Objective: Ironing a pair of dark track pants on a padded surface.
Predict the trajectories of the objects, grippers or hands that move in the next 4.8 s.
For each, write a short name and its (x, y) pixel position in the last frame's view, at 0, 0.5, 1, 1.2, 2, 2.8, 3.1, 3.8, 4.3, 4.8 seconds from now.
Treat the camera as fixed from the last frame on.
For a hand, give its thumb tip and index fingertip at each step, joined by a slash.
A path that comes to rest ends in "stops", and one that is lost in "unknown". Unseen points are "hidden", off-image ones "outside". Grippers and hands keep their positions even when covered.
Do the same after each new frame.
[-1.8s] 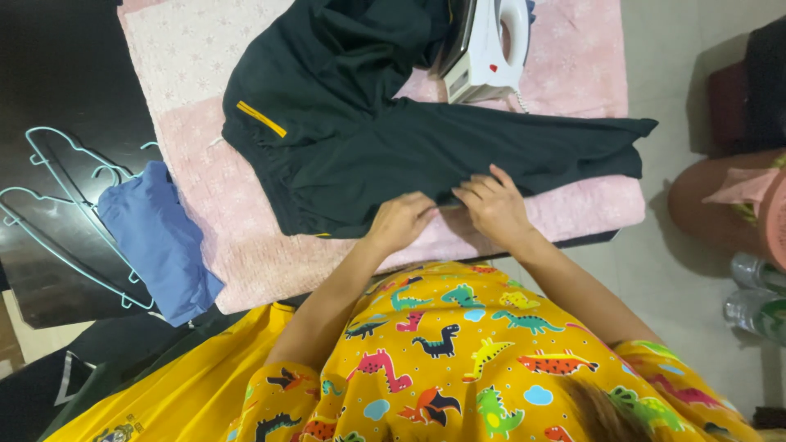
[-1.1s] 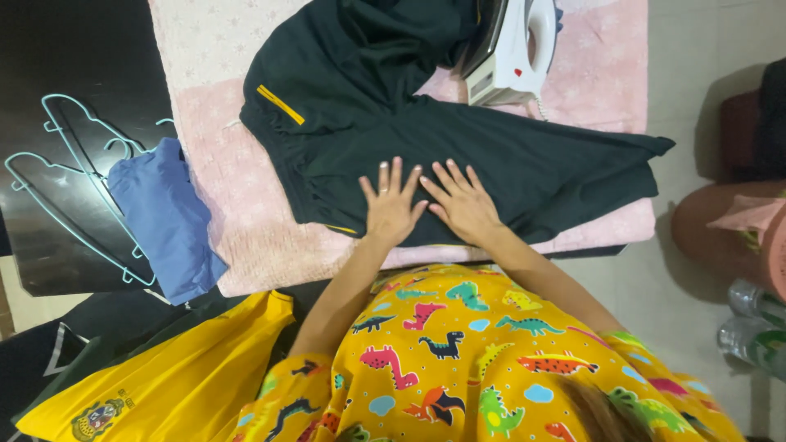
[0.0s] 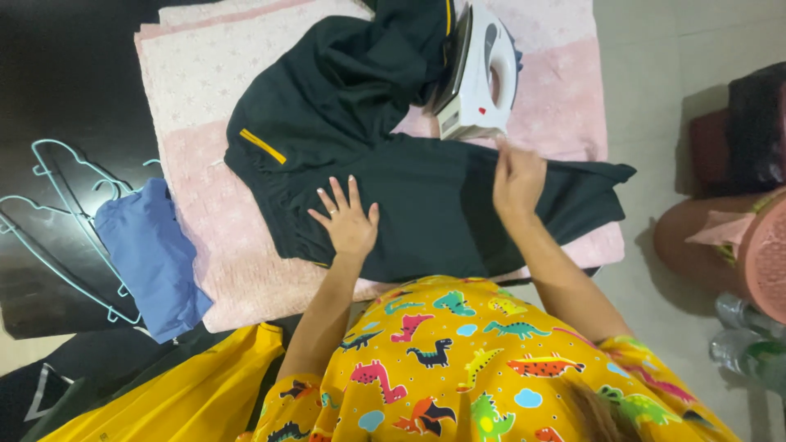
white and blue clothes iron: (476, 76) (467, 71) (445, 84) (429, 155) (420, 147) (410, 168) (409, 190) (388, 192) (379, 200) (360, 187)
left hand: (376, 206)/(351, 177) (406, 213)/(396, 180) (404, 213)/(390, 180) (377, 206)/(353, 178) (357, 208)/(333, 183) (356, 207)/(333, 181) (358, 208)/(336, 181) (359, 211)/(332, 187) (346, 213)/(311, 195) (339, 212)/(306, 192)
right hand: (496, 157)/(495, 146) (487, 84)/(502, 80) (465, 86)/(478, 58) (455, 150)/(462, 123) (417, 138)/(430, 107) (407, 159)/(418, 129) (412, 187)/(420, 158) (386, 194)/(392, 165) (376, 200)/(378, 170) (353, 186)/(354, 155)

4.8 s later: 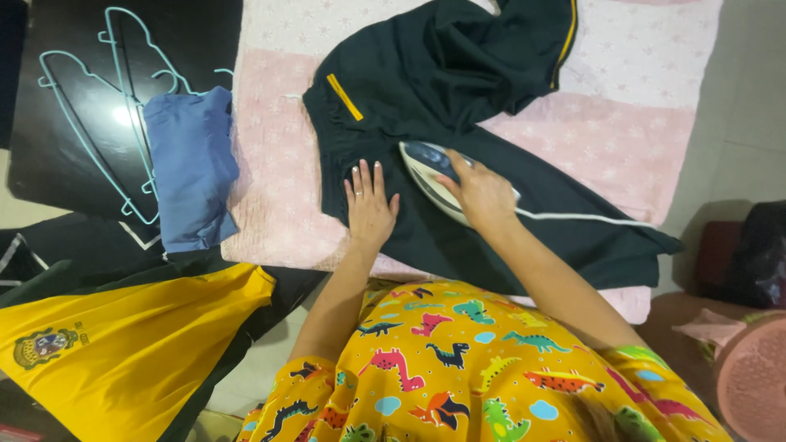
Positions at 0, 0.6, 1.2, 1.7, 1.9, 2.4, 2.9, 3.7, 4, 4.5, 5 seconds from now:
dark track pants with yellow trim: (450, 133) (444, 111) (441, 110) (439, 112) (439, 113) (436, 118) (437, 118) (438, 120) (442, 122) (445, 123) (433, 123)
white and blue clothes iron: (448, 180) (426, 156) (411, 153) (403, 153) (392, 153) (392, 156) (392, 157) (408, 178) (436, 193) (376, 171) (375, 171)
left hand: (397, 195)/(375, 164) (353, 145)/(325, 120) (342, 137)/(330, 116) (346, 163)/(333, 145) (348, 177)/(350, 166) (354, 199)/(354, 179) (354, 198)/(354, 180) (350, 196)/(351, 179) (351, 188)/(331, 172) (335, 186)/(328, 190) (350, 200)/(340, 187)
right hand: (436, 177)/(448, 148) (419, 156)/(426, 126) (404, 155)/(407, 126) (400, 155)/(400, 126) (388, 159)/(388, 130) (389, 160)/(389, 131) (389, 160)/(392, 130) (406, 180)/(408, 151) (433, 191)/(434, 162) (369, 174)/(370, 145) (371, 173)/(374, 144)

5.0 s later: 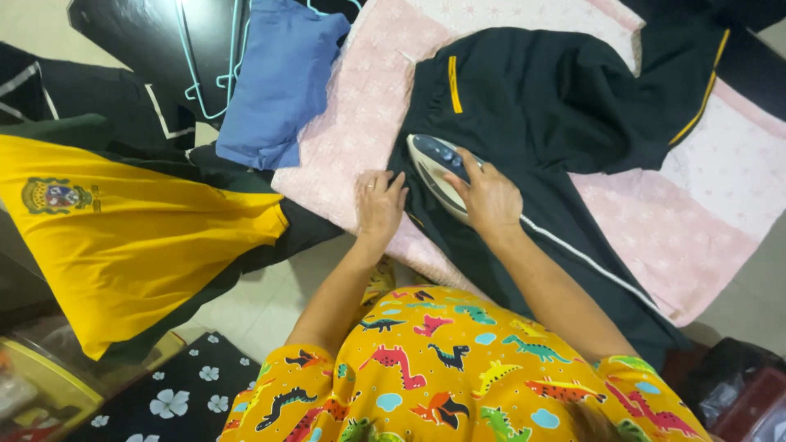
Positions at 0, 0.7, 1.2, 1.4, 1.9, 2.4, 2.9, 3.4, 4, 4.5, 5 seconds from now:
dark track pants with yellow trim: (539, 160) (537, 159) (542, 157) (541, 157) (539, 161) (531, 173) (533, 176) stops
white and blue clothes iron: (450, 177) (433, 160) (497, 238) (519, 263) (464, 213) (480, 260) (467, 247) (480, 264) (485, 263) (459, 235) (478, 236)
left hand: (404, 191)/(401, 175) (404, 189)/(400, 180) (401, 186)/(394, 173) (402, 187)/(396, 174) (399, 187)/(391, 168) (387, 183)/(379, 162) (379, 183)/(380, 162) (379, 190)/(382, 168) (373, 185)/(375, 166) (382, 187)/(390, 161) (398, 191)/(409, 177)
right hand: (445, 178)/(460, 151) (432, 159)/(447, 132) (498, 241)/(514, 213) (521, 270)/(536, 243) (456, 218)/(467, 192) (468, 269)/(481, 241) (456, 253)/(469, 225) (471, 276)/(477, 247) (468, 273)/(478, 245) (441, 241)/(453, 215) (462, 239)/(479, 213)

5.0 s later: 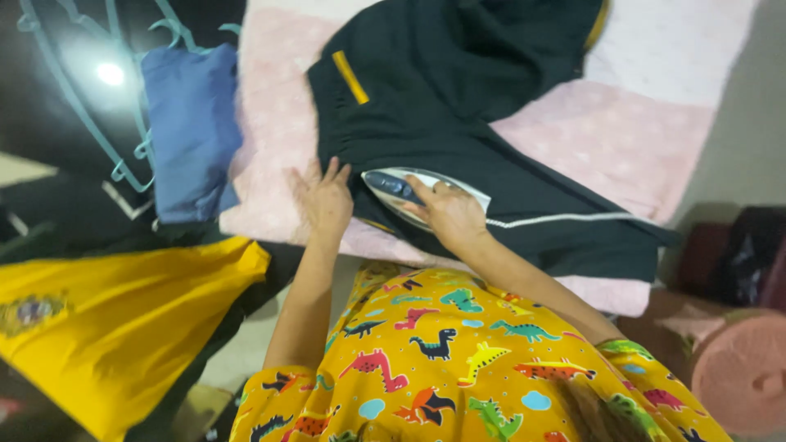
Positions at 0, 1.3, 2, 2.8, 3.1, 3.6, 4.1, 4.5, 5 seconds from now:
dark track pants with yellow trim: (459, 126) (455, 128) (457, 124) (449, 124) (444, 103) (440, 89) (440, 92) (440, 98) (445, 118)
white and blue clothes iron: (420, 198) (544, 189) (561, 184) (586, 142) (617, 104) (608, 85) (631, 104) stops
left hand: (341, 185)/(347, 167) (435, 202)/(438, 167) (474, 152)/(484, 123) (472, 113)/(467, 113) (453, 75)/(447, 78) (420, 46)/(422, 22) (399, 192)/(416, 152) (350, 161)/(376, 145) (368, 202)/(379, 195)
right hand: (407, 206)/(413, 175) (536, 187)/(560, 165) (554, 177)/(579, 159) (588, 122)/(615, 108) (660, 82)/(646, 89) (650, 84)/(641, 86) (539, 198)/(568, 170) (520, 233)/(523, 208) (539, 276)/(527, 249)

